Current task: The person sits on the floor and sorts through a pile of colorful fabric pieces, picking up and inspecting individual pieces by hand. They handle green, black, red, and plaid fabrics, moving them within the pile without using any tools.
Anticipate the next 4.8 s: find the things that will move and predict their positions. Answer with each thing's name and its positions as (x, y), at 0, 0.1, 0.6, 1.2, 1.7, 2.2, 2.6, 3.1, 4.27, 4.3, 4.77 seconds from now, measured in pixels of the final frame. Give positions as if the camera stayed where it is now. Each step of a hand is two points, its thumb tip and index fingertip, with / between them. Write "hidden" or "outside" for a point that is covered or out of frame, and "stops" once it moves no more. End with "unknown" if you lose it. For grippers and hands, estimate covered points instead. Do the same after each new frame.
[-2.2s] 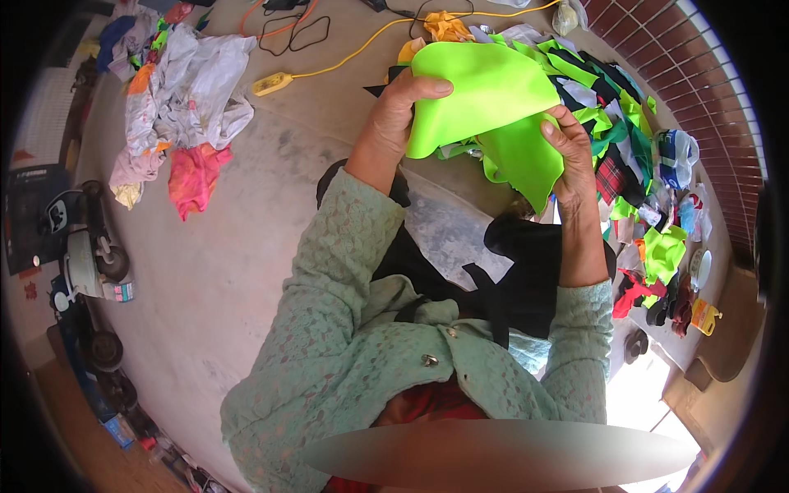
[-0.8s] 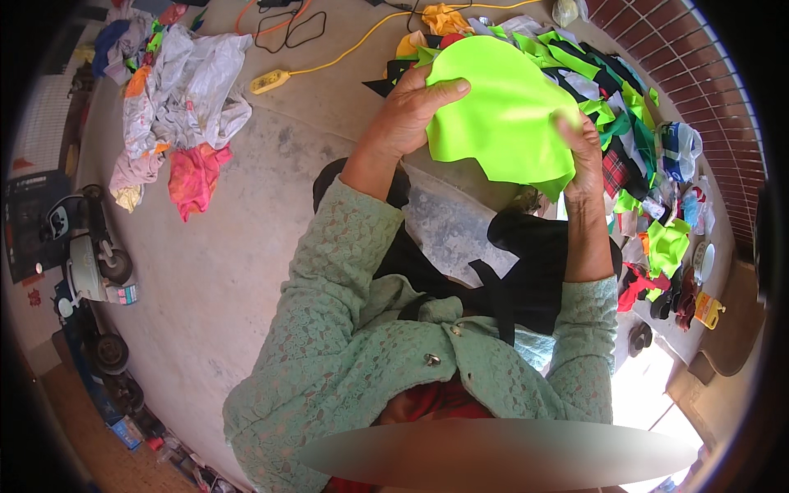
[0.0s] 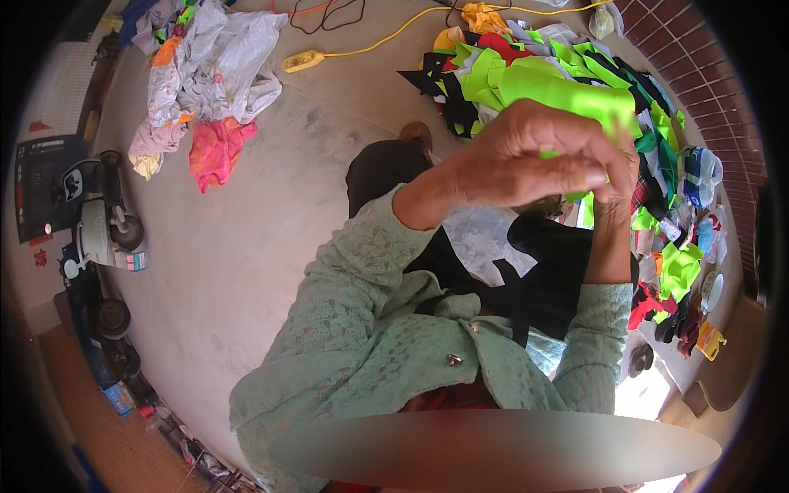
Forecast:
neon green fabric piece: (570, 101) (577, 124) (584, 120) (578, 126) (572, 125) (547, 120) (550, 126) (520, 143) (547, 131) (543, 131) (546, 138)
left hand: (601, 186)/(622, 190) (621, 352)/(652, 367) (558, 452)/(612, 482) (545, 418)/(580, 464) (509, 70)/(506, 74) (516, 80)/(513, 54) (544, 121)/(536, 101) (515, 94)/(530, 99) (526, 113)/(539, 114) (525, 115)/(539, 114) (525, 106)/(545, 111)
right hand: (616, 125)/(603, 103) (629, 131)/(612, 107) (630, 128)/(617, 108) (628, 130)/(612, 109) (622, 129)/(613, 109) (602, 123)/(591, 106) (569, 123)/(558, 105) (521, 141)/(525, 110) (593, 129)/(592, 91) (587, 125)/(588, 91) (587, 127)/(597, 97)

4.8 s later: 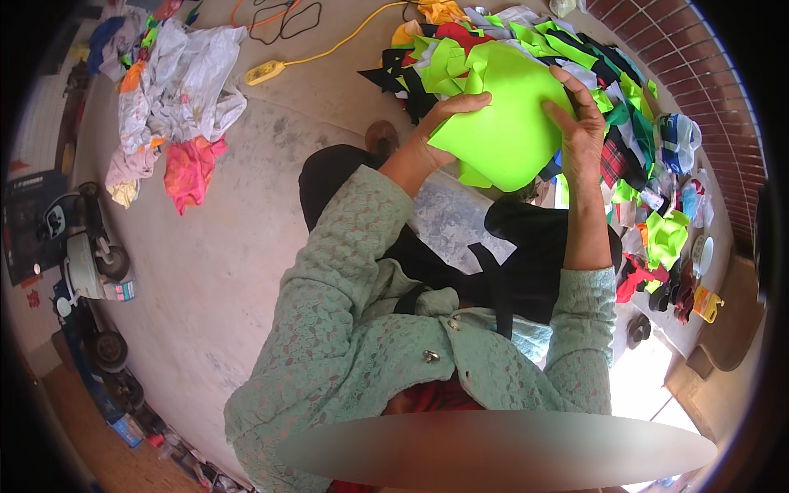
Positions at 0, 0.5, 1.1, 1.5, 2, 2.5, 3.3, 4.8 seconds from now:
neon green fabric piece: (508, 121) (490, 153) (514, 81) (483, 75) stops
bunch of green and black fabric: hidden hidden hidden hidden (588, 103) (588, 103) (579, 95) (624, 68)
left hand: (478, 92)/(501, 93) (497, 122)/(504, 117) (423, 53)/(431, 51) (428, 52)/(435, 51) (451, 67)/(453, 64) (488, 87)/(491, 90) (481, 104)/(486, 104) (497, 97)/(501, 97)
right hand: (547, 104)/(554, 72) (496, 155)/(495, 135) (521, 73)/(514, 66) (547, 86)/(557, 75) (629, 190)/(623, 176) (584, 177)/(577, 172) (543, 95)/(554, 99) (655, 56)/(646, 55)

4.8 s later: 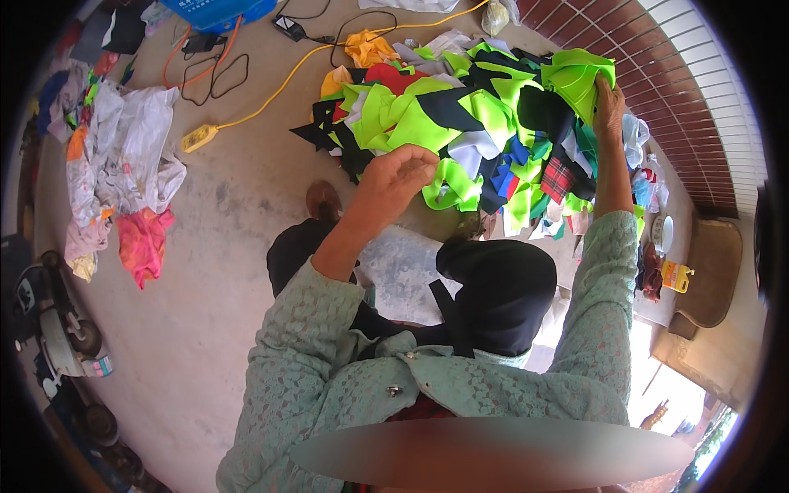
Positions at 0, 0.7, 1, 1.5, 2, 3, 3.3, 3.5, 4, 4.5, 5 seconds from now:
bunch of green and black fabric: (567, 92) (474, 174) (436, 168) (422, 166) (424, 167) (444, 173) (469, 186) (462, 189) (454, 193) (472, 186) (496, 186)
neon green fabric piece: hidden hidden hidden hidden hidden hidden hidden hidden (401, 165) (361, 162) (361, 145)
left hand: (433, 170)/(437, 166) (450, 206)/(458, 159) (397, 155)/(405, 129) (327, 129)/(349, 98) (306, 118)/(338, 95) (321, 120)/(303, 100) (465, 225)/(448, 149) (458, 204)/(446, 139) (384, 135)/(381, 128) (315, 123)/(334, 103) (354, 134)/(344, 94)
right hand: (601, 73)/(591, 73) (555, 128)/(535, 115) (499, 147)/(482, 135) (481, 161)/(479, 129) (498, 161)/(486, 130) (504, 160)/(499, 129) (481, 162)/(491, 132) (468, 168)/(474, 138) (506, 142)/(483, 132) (536, 145)/(502, 129) (571, 144)/(544, 121)

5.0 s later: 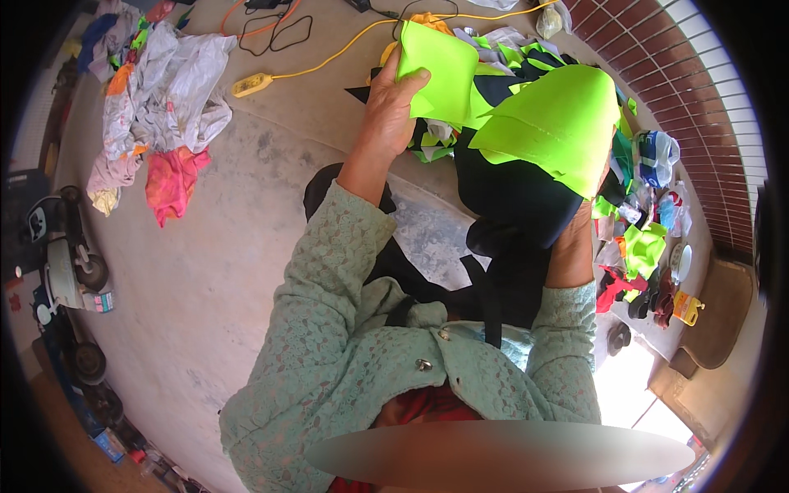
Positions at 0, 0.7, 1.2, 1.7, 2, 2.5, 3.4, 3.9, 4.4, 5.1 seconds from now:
bunch of green and black fabric: (542, 150) (534, 152) (582, 155) (573, 154) (558, 159) (533, 159) (492, 169) (475, 164) (514, 160) (519, 162)
neon green fabric piece: (440, 74) (453, 87) (440, 74) (456, 90) stops
neon green fabric piece: hidden hidden hidden hidden hidden (523, 95) (476, 73) (465, 58) (469, 51) (509, 95)
left hand: (429, 72)/(422, 42) (409, 72)/(442, 58) (419, 52)/(427, 49) (513, 81)/(519, 103) (516, 94)/(534, 118) (468, 67)/(467, 58) (436, 44)/(460, 41) (397, 30)/(422, 22) (374, 27)/(395, 16) (508, 125)/(511, 65)
right hand: (610, 126)/(587, 102) (579, 115)/(552, 105) (632, 141)/(615, 126) (634, 158)/(614, 130) (620, 144)/(597, 119) (598, 121)/(577, 109) (518, 135)/(500, 119) (493, 156)/(490, 128) (532, 127)/(538, 104) (536, 134)/(544, 105)

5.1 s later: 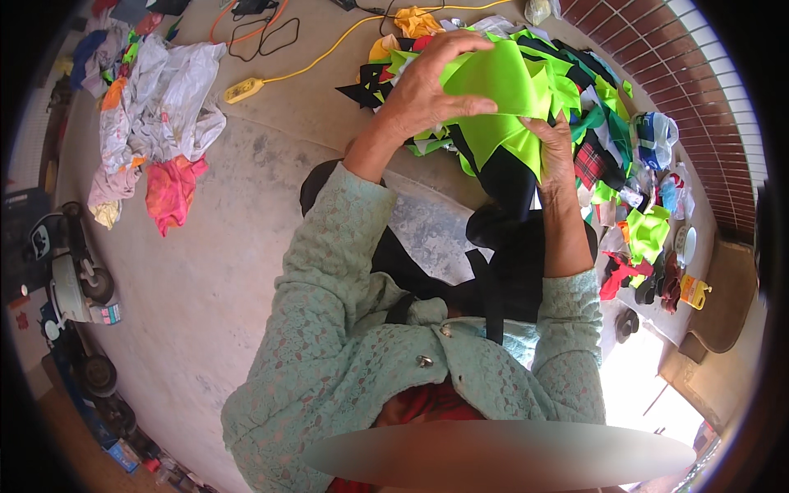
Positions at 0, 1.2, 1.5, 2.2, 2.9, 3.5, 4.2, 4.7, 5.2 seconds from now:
bunch of green and black fabric: (508, 148) (525, 125) (538, 119) (565, 131) (557, 123) (526, 118) (524, 121) (515, 136) (528, 122)
neon green fabric piece: (491, 80) (443, 74) (423, 61) (447, 64) (471, 99) stops
neon green fabric piece: hidden hidden hidden hidden hidden hidden (540, 86) (523, 92) (411, 44)
left hand: (492, 110)/(489, 48) (430, 42)/(434, 35) (394, 30)/(401, 18) (426, 44)/(445, 28) (485, 65)/(482, 64) (484, 77)/(491, 66) (482, 69)/(471, 65) (510, 97)/(513, 93) (383, 23)/(392, 13)
right hand: (522, 117)/(530, 88) (566, 99)/(557, 85) (590, 102)/(566, 87) (612, 115)/(598, 102) (611, 119)/(586, 98) (585, 104)/(564, 89) (577, 96)/(561, 85) (552, 96)/(545, 85) (579, 101)/(561, 89)

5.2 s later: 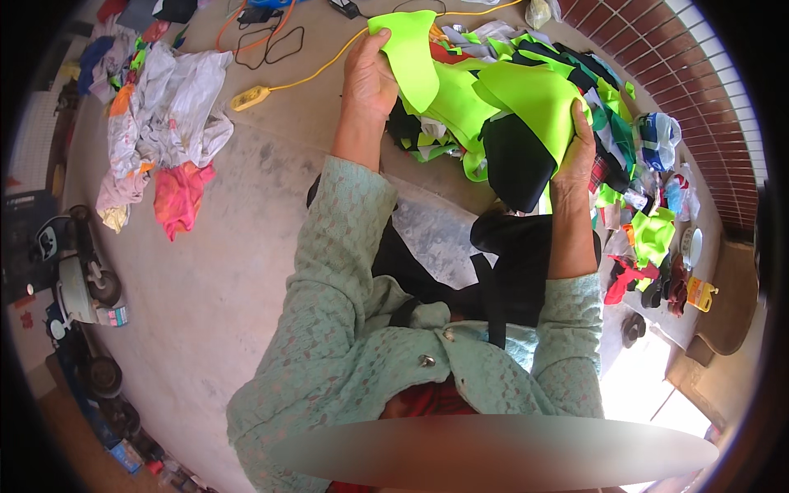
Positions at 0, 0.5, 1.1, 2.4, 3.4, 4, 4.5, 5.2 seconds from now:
bunch of green and black fabric: (528, 126) (542, 122) (523, 126) (528, 124) (526, 116) (534, 123) (509, 128) (506, 120)
neon green fabric piece: (411, 52) (464, 86) (427, 85) stops
neon green fabric piece with black scrap: hidden hidden (518, 89) (444, 73) (472, 93) (482, 120) (478, 117) (492, 98)
left hand: (383, 31)/(392, 22) (431, 43)/(423, 43) (506, 100)/(507, 87) (412, 41)/(418, 39) (448, 59)/(461, 61) (476, 85)/(483, 87) (470, 85)/(476, 88) (491, 92)/(500, 97)
right hand: (578, 104)/(560, 92) (591, 110)/(576, 97) (585, 109)/(556, 92) (564, 101)/(559, 95) (558, 101)/(545, 105) (586, 101)/(570, 99) (498, 112)/(502, 115) (473, 126)/(506, 124)

